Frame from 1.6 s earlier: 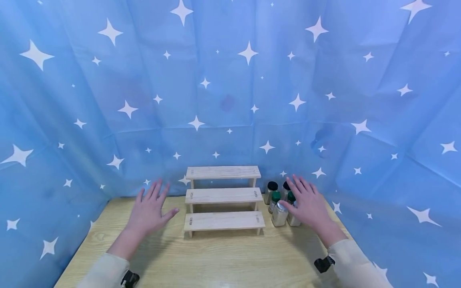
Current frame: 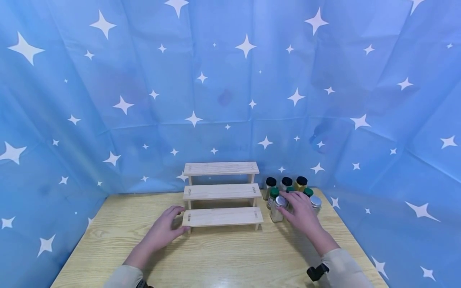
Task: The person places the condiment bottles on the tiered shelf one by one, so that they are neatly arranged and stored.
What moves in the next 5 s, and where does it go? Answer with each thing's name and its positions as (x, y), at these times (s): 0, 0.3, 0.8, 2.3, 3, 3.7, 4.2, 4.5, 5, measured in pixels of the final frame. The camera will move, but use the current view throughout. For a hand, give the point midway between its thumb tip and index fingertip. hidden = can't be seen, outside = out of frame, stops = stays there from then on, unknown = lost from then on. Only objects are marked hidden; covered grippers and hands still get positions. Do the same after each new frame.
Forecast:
silver-lidded jar of beige spice: (277, 210) (277, 210) (278, 209) (267, 187) (249, 171) (222, 163) (207, 160) (202, 160) (201, 160)
right hand: (284, 201) (284, 203) (284, 203) (273, 179) (253, 162) (224, 153) (209, 149) (205, 150) (203, 150)

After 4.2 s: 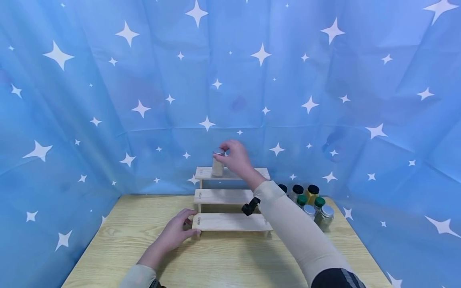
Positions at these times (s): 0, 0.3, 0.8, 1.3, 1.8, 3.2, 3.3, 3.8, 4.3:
right hand: (221, 153) (217, 154) (215, 154) (219, 153) (247, 165) (311, 205) (312, 206) stops

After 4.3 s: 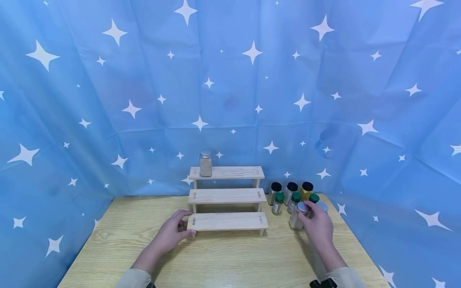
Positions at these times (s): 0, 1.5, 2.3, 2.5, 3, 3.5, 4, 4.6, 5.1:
silver-lidded jar of beige spice: (298, 215) (257, 175) (232, 165) (231, 164) stops
right hand: (307, 207) (262, 163) (236, 153) (235, 152) (231, 155) (232, 154) (251, 165) (298, 188) (317, 200)

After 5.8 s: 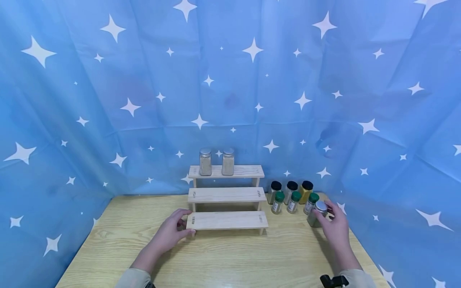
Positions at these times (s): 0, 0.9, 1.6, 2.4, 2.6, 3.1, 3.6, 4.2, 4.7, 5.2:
silver-lidded jar of green herbs: (317, 214) (319, 215) (306, 199) (277, 176) (270, 169) (256, 162) (250, 162) stops
right hand: (325, 205) (326, 206) (312, 189) (282, 166) (276, 159) (262, 153) (256, 152) (254, 153) (254, 154) (262, 160)

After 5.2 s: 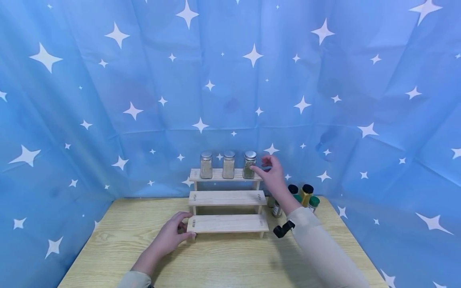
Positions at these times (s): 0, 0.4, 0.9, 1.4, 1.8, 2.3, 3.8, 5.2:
small green-capped bottle: (277, 210) (277, 210) (277, 210) (277, 210) (278, 205) (278, 205) (272, 189) (221, 184)
right hand: (262, 163) (271, 174) (281, 186) (284, 195) (282, 199) (283, 199) (276, 182) (225, 177)

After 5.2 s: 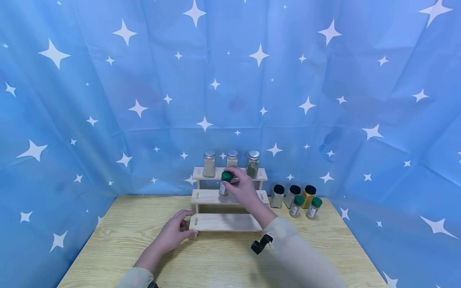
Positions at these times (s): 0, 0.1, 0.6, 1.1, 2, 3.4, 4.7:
small green-capped bottle: (225, 183) (223, 184) (212, 184) (208, 188) stops
right hand: (229, 176) (226, 177) (215, 177) (211, 181) (216, 182) (302, 197) (305, 201)

